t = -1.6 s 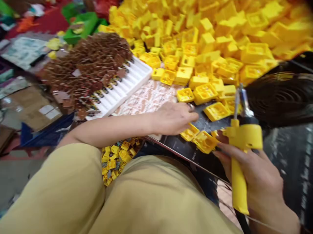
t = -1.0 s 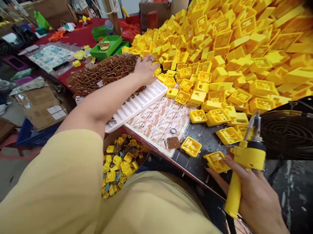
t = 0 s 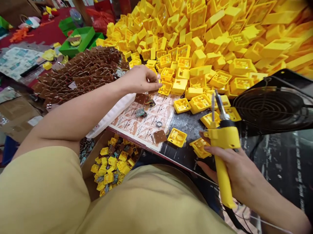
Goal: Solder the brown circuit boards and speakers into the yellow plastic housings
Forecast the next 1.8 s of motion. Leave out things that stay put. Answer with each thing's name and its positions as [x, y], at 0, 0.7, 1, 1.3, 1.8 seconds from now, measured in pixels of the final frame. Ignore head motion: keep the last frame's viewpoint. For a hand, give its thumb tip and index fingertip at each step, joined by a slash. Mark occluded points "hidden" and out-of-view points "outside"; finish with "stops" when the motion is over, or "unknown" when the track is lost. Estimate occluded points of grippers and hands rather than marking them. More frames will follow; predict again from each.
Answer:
yellow soldering gun: [228, 144] [231, 142] [232, 144] [228, 144] [235, 149]
bunch of brown circuit boards with speakers: [143, 101] [161, 87] [165, 93] [162, 98] [162, 98]
brown circuit board with speaker: [159, 136] [159, 136] [159, 136] [165, 140] hidden
left hand: [159, 86]/[155, 87] [178, 70]/[179, 72] [176, 84]/[183, 83] [171, 136]/[167, 136] [180, 141]/[180, 142]

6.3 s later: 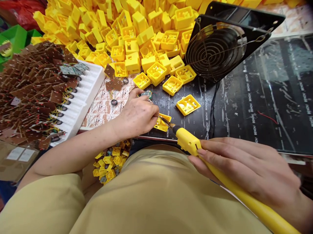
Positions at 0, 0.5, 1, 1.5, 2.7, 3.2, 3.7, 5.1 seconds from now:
yellow soldering gun: hidden hidden [251, 109] [197, 91] [195, 88] [194, 107] [193, 126] [194, 132]
yellow plastic housing: [162, 123] [162, 123] [161, 123] [153, 132] stops
yellow plastic housing: [188, 105] [188, 105] [188, 105] [180, 106] [161, 110] stops
left hand: [155, 114]/[152, 118] [155, 115]/[151, 118] [155, 115]/[151, 119] [157, 134]/[158, 124] [151, 97]/[153, 100] [152, 101]/[153, 103] [153, 104]/[154, 106] [151, 109]/[153, 111]

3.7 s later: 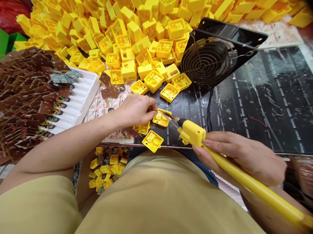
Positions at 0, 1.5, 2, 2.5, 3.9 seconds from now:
yellow soldering gun: [195, 136] [198, 142] hidden hidden [159, 90]
yellow plastic housing: [162, 118] [162, 117] [163, 118] [163, 118] [163, 129]
yellow plastic housing: [169, 92] [169, 92] [169, 92] [169, 92] [155, 109]
left hand: [152, 112]/[152, 113] [151, 117]/[152, 118] [151, 116]/[151, 118] [151, 115]/[153, 115] [125, 112]/[127, 115]
right hand: [198, 144]/[198, 146] [205, 152]/[202, 152] unknown

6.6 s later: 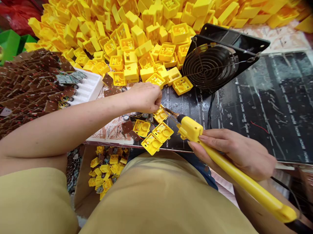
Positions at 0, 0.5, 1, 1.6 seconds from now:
yellow soldering gun: [193, 132] [190, 133] [213, 121] [175, 90]
left hand: [154, 107]/[154, 108] [155, 106]/[155, 107] [154, 107]/[155, 107] [151, 100]/[151, 101]
right hand: [192, 141]/[199, 142] [194, 154]/[199, 142] [201, 148]/[223, 112] [168, 110]/[163, 103]

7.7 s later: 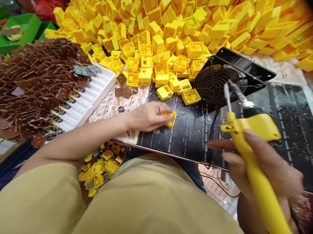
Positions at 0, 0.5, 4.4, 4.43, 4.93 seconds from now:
yellow soldering gun: [249, 132] [187, 111] [199, 149] [198, 149] [211, 152]
yellow plastic housing: [170, 119] [156, 107] [165, 129] stops
yellow plastic housing: [191, 97] [174, 123] [183, 136] stops
left hand: [166, 122]/[174, 119] [154, 116]/[162, 104] [157, 123]/[157, 124] stops
right hand: [218, 146]/[236, 131] [174, 129]/[172, 120] [202, 160]/[202, 156] [202, 160]/[202, 158] [205, 165]/[215, 166]

